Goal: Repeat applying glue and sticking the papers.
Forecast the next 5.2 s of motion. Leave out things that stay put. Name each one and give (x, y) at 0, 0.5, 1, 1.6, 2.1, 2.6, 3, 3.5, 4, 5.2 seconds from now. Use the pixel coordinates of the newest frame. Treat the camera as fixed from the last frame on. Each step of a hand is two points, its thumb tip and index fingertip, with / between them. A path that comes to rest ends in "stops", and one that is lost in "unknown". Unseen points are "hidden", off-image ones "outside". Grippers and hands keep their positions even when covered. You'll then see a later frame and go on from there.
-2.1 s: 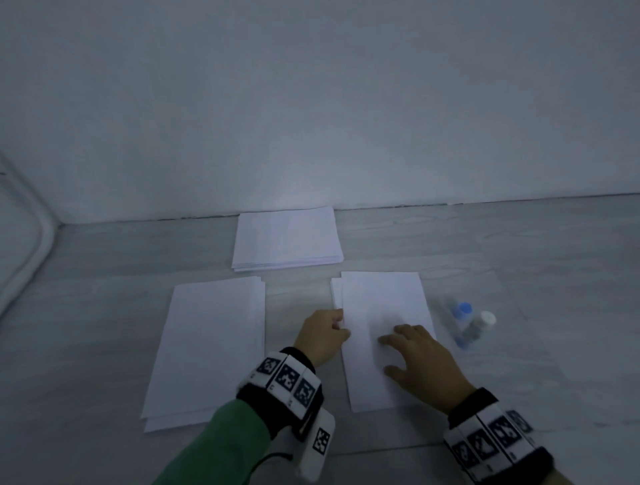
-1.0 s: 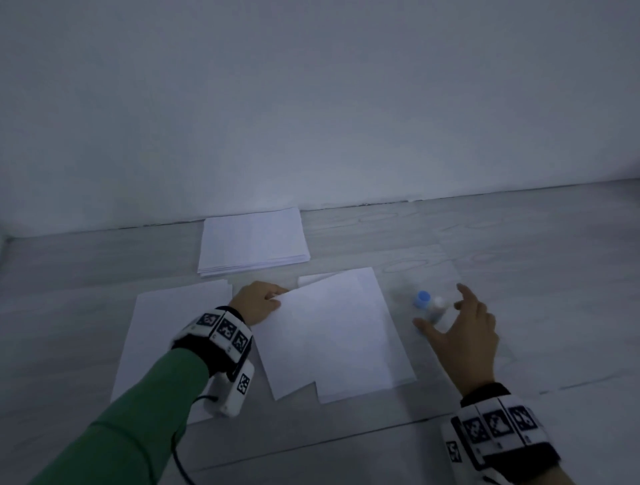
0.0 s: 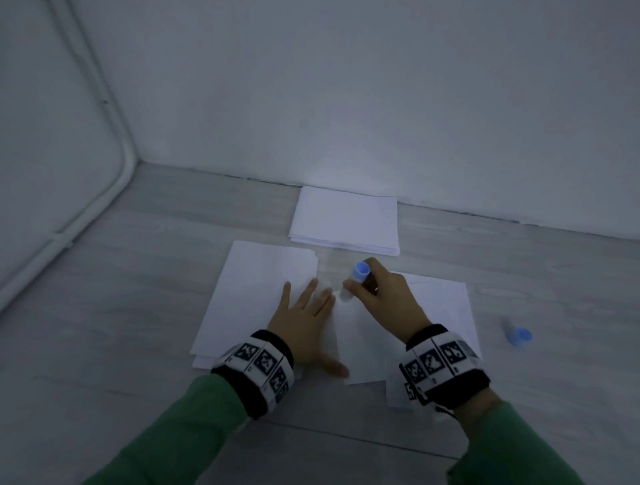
glue stick: (357, 276) (351, 306) (377, 348) (452, 351) (450, 299) (357, 280) (402, 276) (449, 276) (484, 275) (525, 335)
white paper sheet: (392, 330) (399, 331) (399, 331) (401, 334) (400, 335) (391, 334) (396, 332) (403, 330) (416, 329) (412, 329)
left hand: (348, 369)/(332, 289) (349, 375)/(334, 289) (347, 380)/(332, 289) (348, 382)/(332, 291) (350, 381)/(333, 289) (350, 380)/(332, 288) (349, 380)/(333, 287) (353, 379)/(334, 287) (410, 311)/(401, 289) (438, 337)/(439, 311)
right hand: (348, 281)/(361, 282) (339, 313)/(352, 312) (367, 356)/(374, 355) (442, 358)/(449, 357) (438, 303)/(445, 305) (348, 285)/(360, 284) (396, 278)/(406, 281) (441, 278)/(450, 280) (469, 281)/(475, 278) (504, 345)/(511, 345)

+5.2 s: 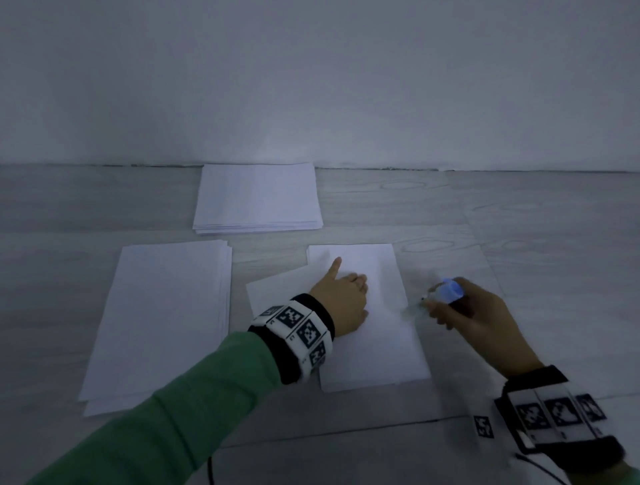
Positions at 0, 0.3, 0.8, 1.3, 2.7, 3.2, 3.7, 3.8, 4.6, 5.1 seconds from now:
glue stick: (437, 297) (454, 293) (453, 303) stops
white paper sheet: (332, 312) (338, 319) (339, 332) (333, 335) (297, 329) (277, 406) (277, 406) (277, 406) hidden hidden
white paper sheet: (162, 315) (162, 315) (162, 315) (162, 315) (167, 314) (153, 279) (310, 271) (323, 285) (327, 306) (329, 309)
left hand: (367, 307)/(367, 279) (360, 305)/(366, 280) (384, 344)/(380, 301) (349, 333)/(353, 294) (196, 354)/(187, 350) (61, 235)/(56, 240) (232, 273)/(233, 274) (247, 285)/(250, 288) (256, 311)/(251, 315) (258, 316)/(250, 320)
right hand: (426, 304)/(432, 303) (451, 305)/(449, 286) (440, 313)/(462, 301) (437, 325)/(434, 304) (295, 332)/(279, 320) (263, 287)/(289, 229) (376, 271)/(367, 279) (385, 279)/(381, 285) (388, 291)/(395, 303) (386, 296)/(392, 303)

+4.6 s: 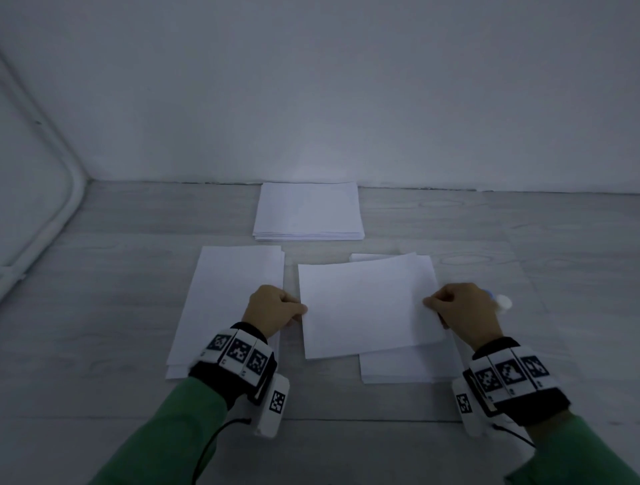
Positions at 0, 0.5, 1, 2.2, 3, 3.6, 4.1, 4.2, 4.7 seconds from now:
white paper sheet: (368, 307) (369, 311) (367, 311) (366, 308) (316, 186) (310, 213) stops
white paper sheet: (408, 364) (408, 364) (408, 364) (408, 364) (408, 364) (408, 364) (408, 364) (408, 364) (403, 313)
left hand: (304, 307)/(300, 311) (306, 312)/(298, 316) (337, 307)/(324, 279) (352, 351)/(345, 281) (267, 186)/(266, 190) (271, 214)/(257, 209) (307, 253)/(300, 235) (324, 286)/(322, 264) (343, 315)/(338, 295)
right hand: (426, 298)/(433, 308) (424, 302)/(430, 310) (378, 310)/(386, 266) (408, 300)/(419, 296) (365, 191)/(366, 191) (352, 215)/(352, 203) (356, 281)/(371, 247) (355, 321)/(384, 275) (364, 342)/(385, 300)

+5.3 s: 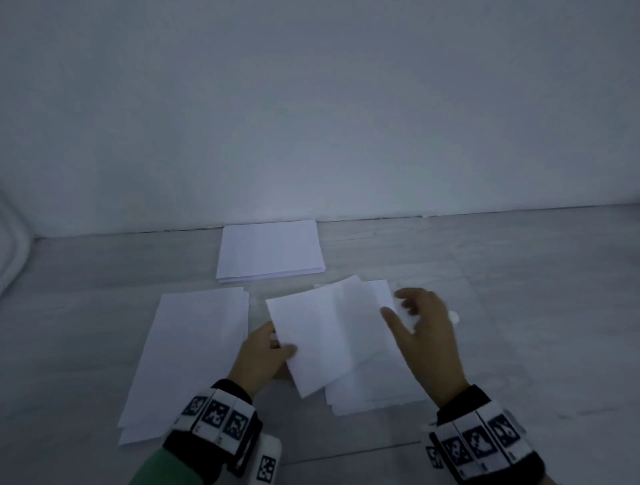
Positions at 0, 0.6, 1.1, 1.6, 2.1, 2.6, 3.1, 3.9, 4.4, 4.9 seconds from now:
glue stick: (453, 318) (439, 318) (293, 305) (274, 321) (304, 367) (335, 350) (390, 319) (282, 303) (339, 276) (370, 259)
left hand: (295, 347)/(293, 329) (279, 342)/(264, 327) (294, 386)/(262, 320) (296, 387)/(267, 319) (297, 396)/(264, 322) (296, 397)/(264, 323) (296, 397)/(263, 323) (297, 396)/(263, 321) (296, 395)/(263, 320) (300, 392)/(265, 318)
right hand: (381, 310)/(392, 294) (427, 329)/(441, 331) (282, 311)/(292, 304) (264, 328)/(278, 323) (291, 383)/(307, 375) (323, 359)/(336, 355) (382, 324)/(394, 323) (273, 308)/(287, 304) (333, 281)/(345, 279) (362, 262)/(371, 260)

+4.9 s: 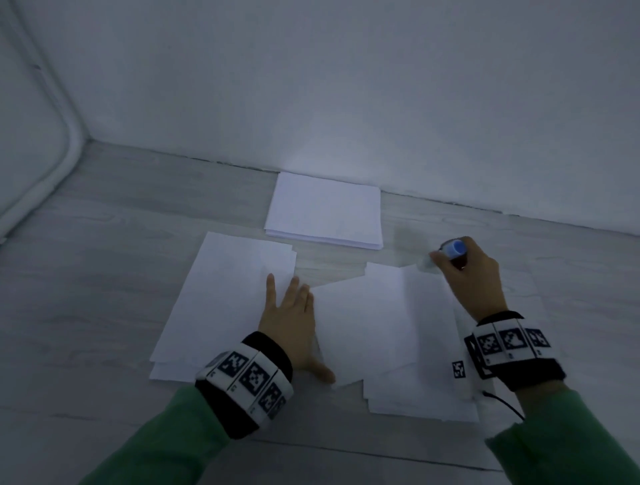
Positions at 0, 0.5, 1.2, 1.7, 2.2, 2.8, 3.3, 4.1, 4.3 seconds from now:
glue stick: (447, 253) (443, 267) (464, 300) (506, 301) (526, 341) (552, 351) stops
white paper sheet: (380, 324) (407, 329) (416, 329) (421, 330) (431, 332) (436, 328) (405, 332) (422, 361) (422, 361)
white paper sheet: (225, 298) (225, 298) (225, 298) (225, 298) (225, 298) (225, 298) (233, 304) (257, 277) (305, 257)
left hand: (336, 375)/(310, 285) (404, 328)/(399, 287) (421, 340)/(411, 298) (424, 341)/(411, 298) (419, 368)/(410, 297) (398, 359)/(404, 291) (266, 379)/(276, 328) (256, 253)/(259, 254) (271, 209)/(289, 203)
right hand: (434, 253)/(444, 253) (428, 268)/(438, 267) (441, 305)/(453, 302) (499, 306)/(499, 300) (495, 350)/(516, 341) (494, 323)/(495, 314) (361, 323)/(344, 310) (344, 299)/(352, 253) (366, 276)/(365, 232)

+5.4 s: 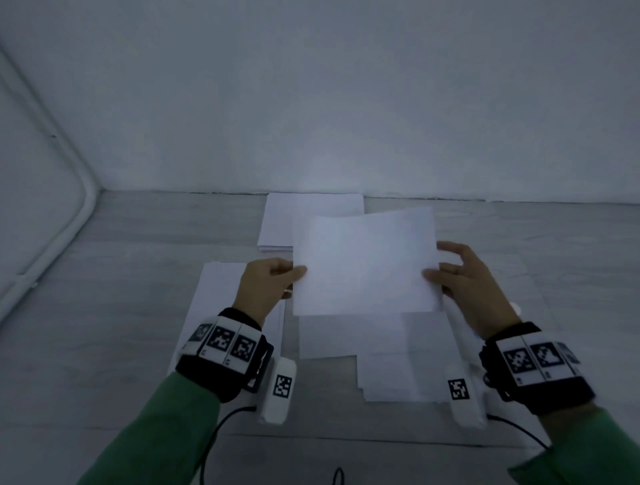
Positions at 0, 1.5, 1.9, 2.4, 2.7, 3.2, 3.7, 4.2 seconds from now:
white paper sheet: (367, 264) (369, 312) (363, 311) (365, 312) (365, 312) (370, 311) (338, 199) (314, 222)
left hand: (304, 266)/(302, 266) (305, 312)/(298, 314) (348, 316)/(342, 266) (342, 354)/(343, 282) (341, 355)/(344, 282) (343, 353)/(343, 282) (285, 211)/(286, 213) (274, 222)/(265, 220)
right hand: (424, 270)/(429, 246) (421, 316)/(426, 311) (372, 327)/(373, 268) (366, 345)/(381, 275) (373, 308)/(409, 264) (413, 313)/(428, 317) (384, 197)/(385, 202) (358, 223)/(357, 212)

